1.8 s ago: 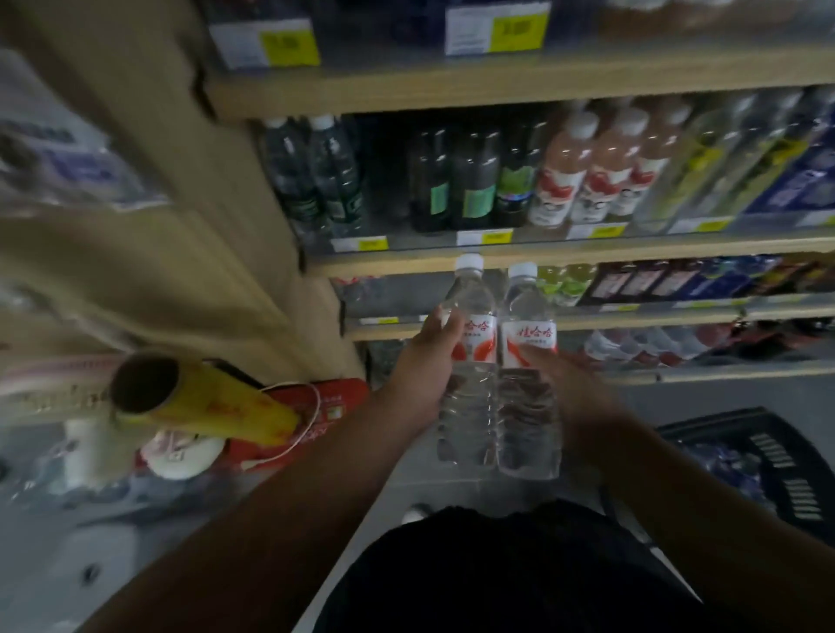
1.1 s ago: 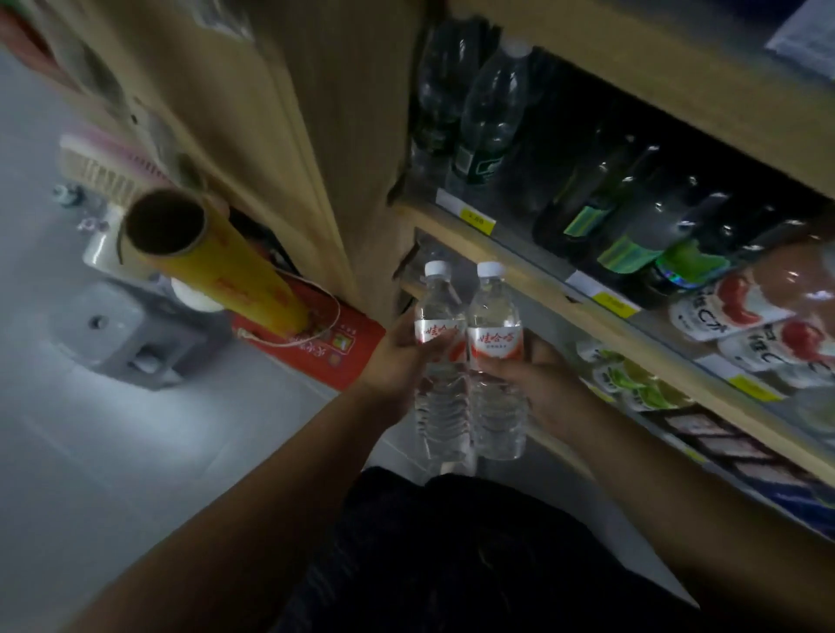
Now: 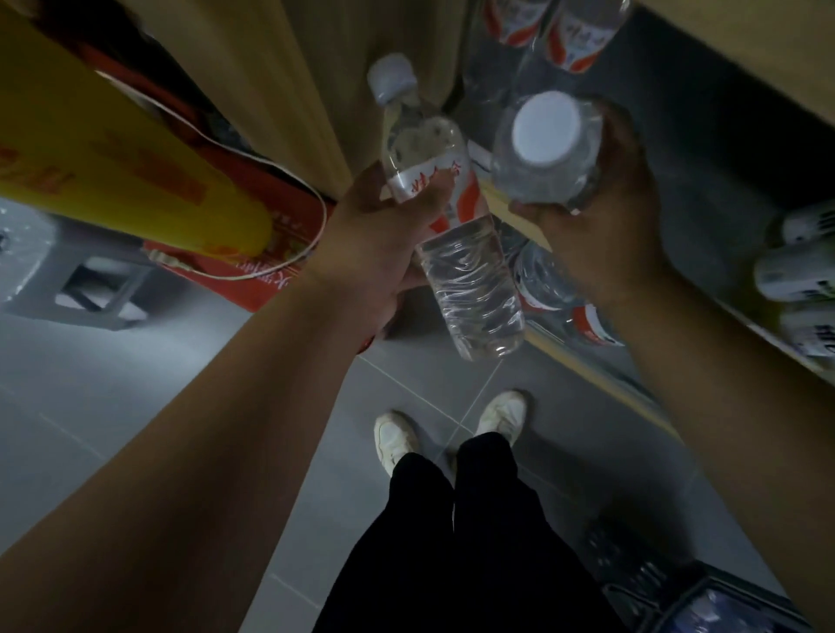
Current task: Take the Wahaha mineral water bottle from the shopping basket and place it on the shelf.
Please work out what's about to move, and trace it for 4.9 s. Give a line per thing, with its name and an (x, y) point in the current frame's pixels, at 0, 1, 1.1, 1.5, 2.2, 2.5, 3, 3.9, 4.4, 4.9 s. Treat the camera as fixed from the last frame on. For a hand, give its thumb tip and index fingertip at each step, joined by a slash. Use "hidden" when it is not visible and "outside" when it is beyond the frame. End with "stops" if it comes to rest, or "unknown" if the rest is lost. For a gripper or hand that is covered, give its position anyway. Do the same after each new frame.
Wahaha water bottle with red and white label: (444, 215) (461, 171) (459, 141) (469, 76) (502, 66) (505, 58) (490, 57) (481, 49) (470, 52) (474, 69)
Wahaha water bottle with red and white label: (548, 154) (577, 103) (576, 101) (573, 100) (572, 95) (571, 85) (558, 86) (551, 80) (538, 80) (505, 105)
left hand: (446, 173)/(430, 162) (485, 175)/(456, 132) (479, 162)/(441, 111) (490, 121)/(414, 57) (509, 105)/(479, 13) (501, 91)/(483, 32) (471, 78)/(453, 41) (468, 118)/(460, 95) (460, 129)/(449, 75) (491, 295)/(486, 239)
right hand: (502, 192)/(563, 110) (543, 134)/(590, 85) (547, 131)/(595, 82) (544, 130)/(588, 77) (540, 117)/(595, 55) (537, 107)/(583, 63) (518, 112)/(563, 75) (507, 125)/(564, 76) (501, 126)/(560, 73) (553, 302)/(593, 256)

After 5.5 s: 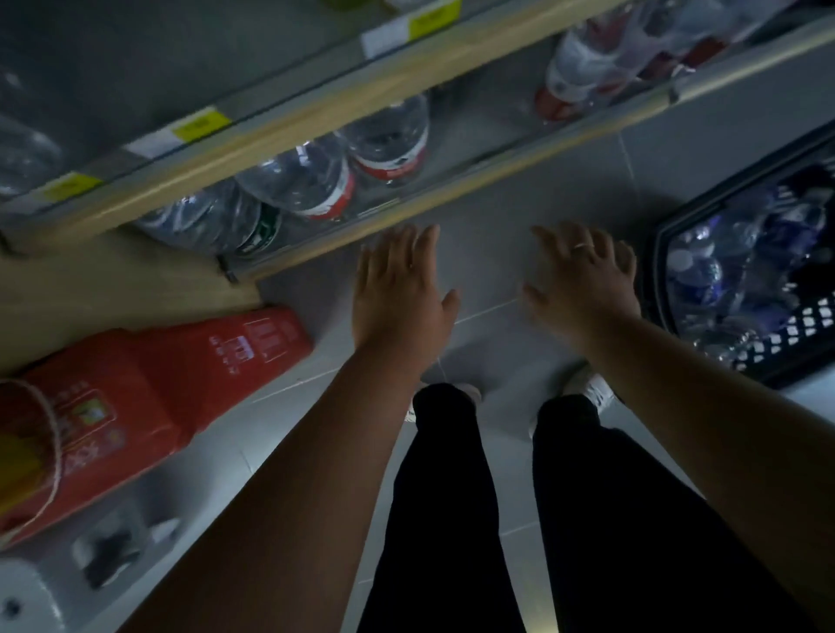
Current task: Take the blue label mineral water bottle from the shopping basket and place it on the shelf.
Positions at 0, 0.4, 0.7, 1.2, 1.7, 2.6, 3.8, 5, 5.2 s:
blue label water bottle: hidden (662, 284) (662, 284) (662, 284) (662, 284) (715, 278) (678, 278) outside outside
blue label water bottle: hidden (767, 320) (767, 320) (767, 320) (765, 314) (770, 308) (754, 306) hidden hidden
left hand: (463, 286)/(434, 219) (716, 276)/(718, 201) (824, 293)/outside (740, 283)/(756, 234) (715, 278)/(730, 237) (807, 243)/(793, 235) (724, 297)/(706, 283) unknown
right hand: (532, 277)/(549, 217) (750, 300)/(784, 253) outside (762, 322)/(796, 313) (736, 306)/(776, 324) (745, 301)/(796, 309) (741, 303)/(766, 303) unknown

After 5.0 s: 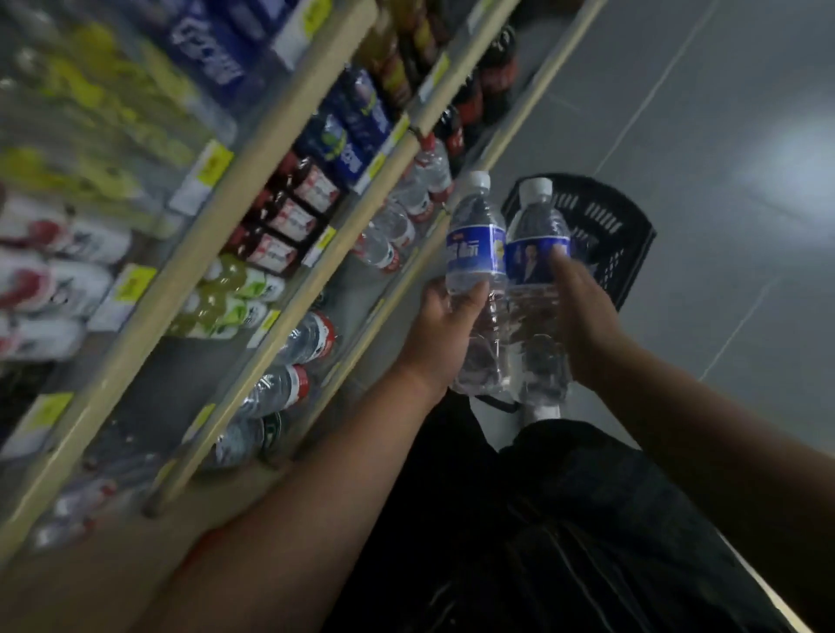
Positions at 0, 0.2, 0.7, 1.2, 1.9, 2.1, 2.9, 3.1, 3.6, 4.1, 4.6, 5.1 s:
blue label water bottle: (476, 281) (394, 370) (110, 607) (99, 589) (166, 445) (161, 441) (134, 449) (110, 451) (123, 421) (132, 391) (111, 368) (91, 347)
blue label water bottle: (538, 290) (473, 355) (151, 573) (113, 559) (165, 429) (154, 418) (146, 391) (147, 392) (153, 383) (149, 369) (131, 344) (111, 325)
left hand: (483, 285)/(472, 280) (416, 375)/(400, 351) (89, 581)/(148, 535) (112, 553)/(136, 536) (176, 429)/(181, 429) (165, 422)/(176, 422) (143, 428)/(144, 423) (123, 432)/(121, 428) (156, 404)/(124, 409) (177, 387)/(151, 389) (153, 368)/(133, 372) (145, 351)/(117, 351)
right hand: (550, 247)/(521, 267) (470, 296)/(443, 320) (166, 546)/(161, 515) (142, 539)/(122, 527) (177, 430)/(175, 411) (167, 427)/(163, 394) (170, 400)/(153, 367) (164, 405)/(158, 365) (173, 403)/(170, 357) (185, 378)/(175, 350) (163, 358)/(159, 330) (151, 338)/(145, 309)

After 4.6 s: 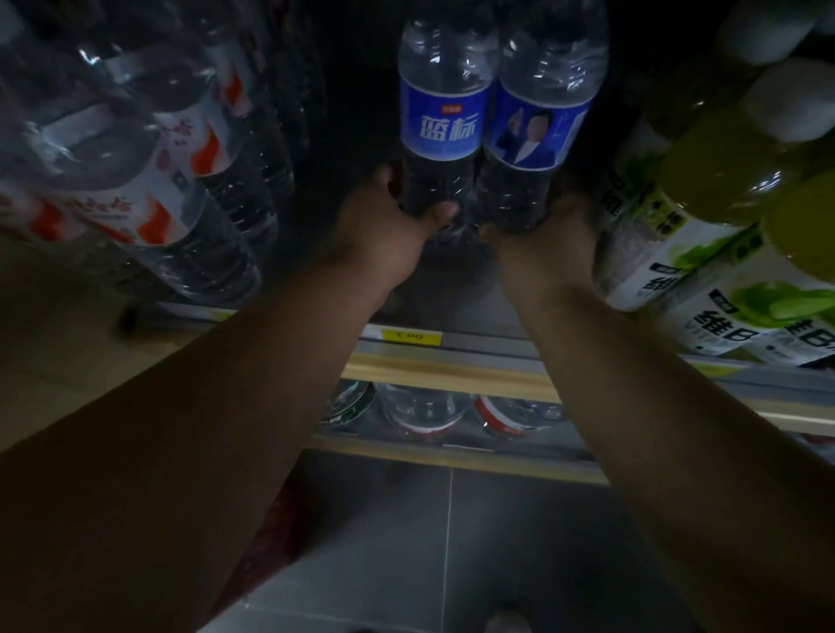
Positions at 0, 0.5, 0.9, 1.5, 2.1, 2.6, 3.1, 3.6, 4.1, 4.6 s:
blue label water bottle: (445, 117) (456, 69) (454, 82) (454, 82) hidden hidden hidden hidden hidden hidden
blue label water bottle: (535, 128) (536, 77) (530, 94) (530, 94) hidden hidden hidden hidden hidden hidden
left hand: (453, 200)/(416, 171) (460, 172)/(431, 128) (425, 205)/(411, 159) (516, 535)/(505, 423) outside outside outside outside outside outside
right hand: (482, 208)/(528, 175) (494, 170)/(538, 137) (482, 228)/(496, 210) (645, 552)/(703, 463) outside outside outside outside outside outside

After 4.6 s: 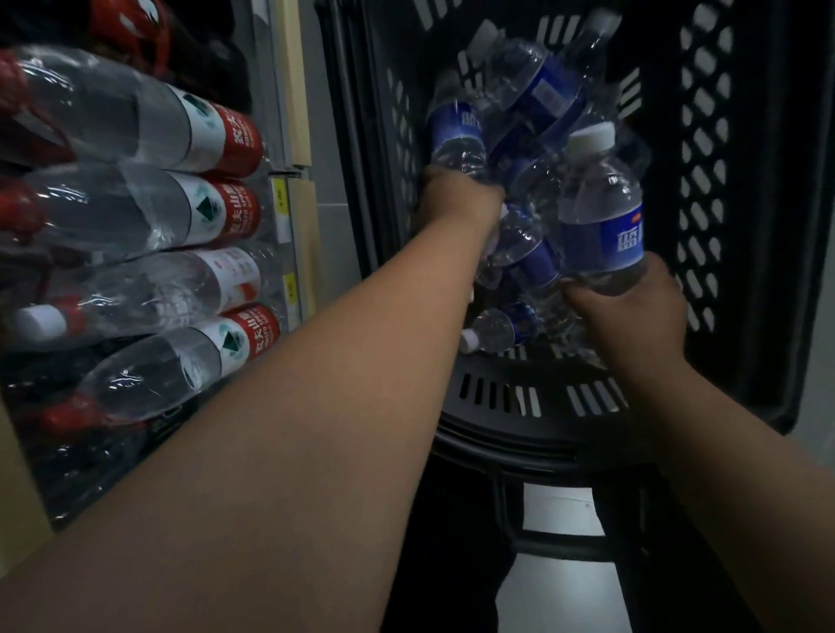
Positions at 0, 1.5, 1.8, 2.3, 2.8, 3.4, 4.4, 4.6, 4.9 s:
blue label water bottle: (603, 241) hidden hidden hidden hidden outside outside outside outside
blue label water bottle: (458, 144) hidden hidden hidden hidden outside outside outside outside

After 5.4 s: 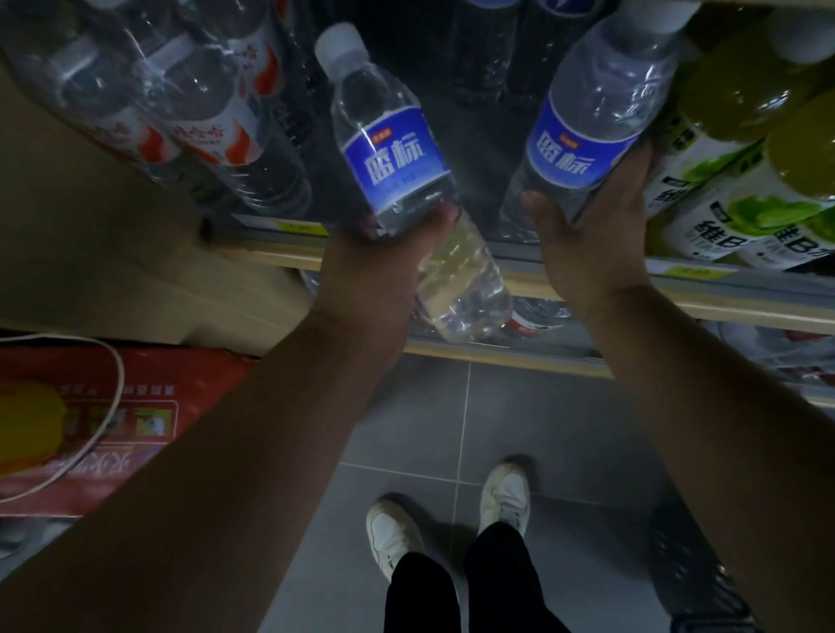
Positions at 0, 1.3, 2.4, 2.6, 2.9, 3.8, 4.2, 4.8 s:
blue label water bottle: (584, 131) (574, 132) (570, 48) (573, 33) (570, 33) hidden hidden hidden
blue label water bottle: (415, 189) (477, 131) (483, 41) (486, 31) (489, 26) hidden hidden hidden
left hand: (456, 202)/(428, 197) (502, 202)/(457, 154) (481, 123)/(458, 91) (483, 111)/(461, 81) (475, 127)/(457, 90) (538, 502)/(554, 413) outside/(726, 557) outside
right hand: (526, 185)/(604, 127) (516, 201)/(574, 143) (517, 127)/(572, 93) (524, 119)/(565, 97) (523, 115)/(563, 96) (636, 506)/(680, 437) outside outside

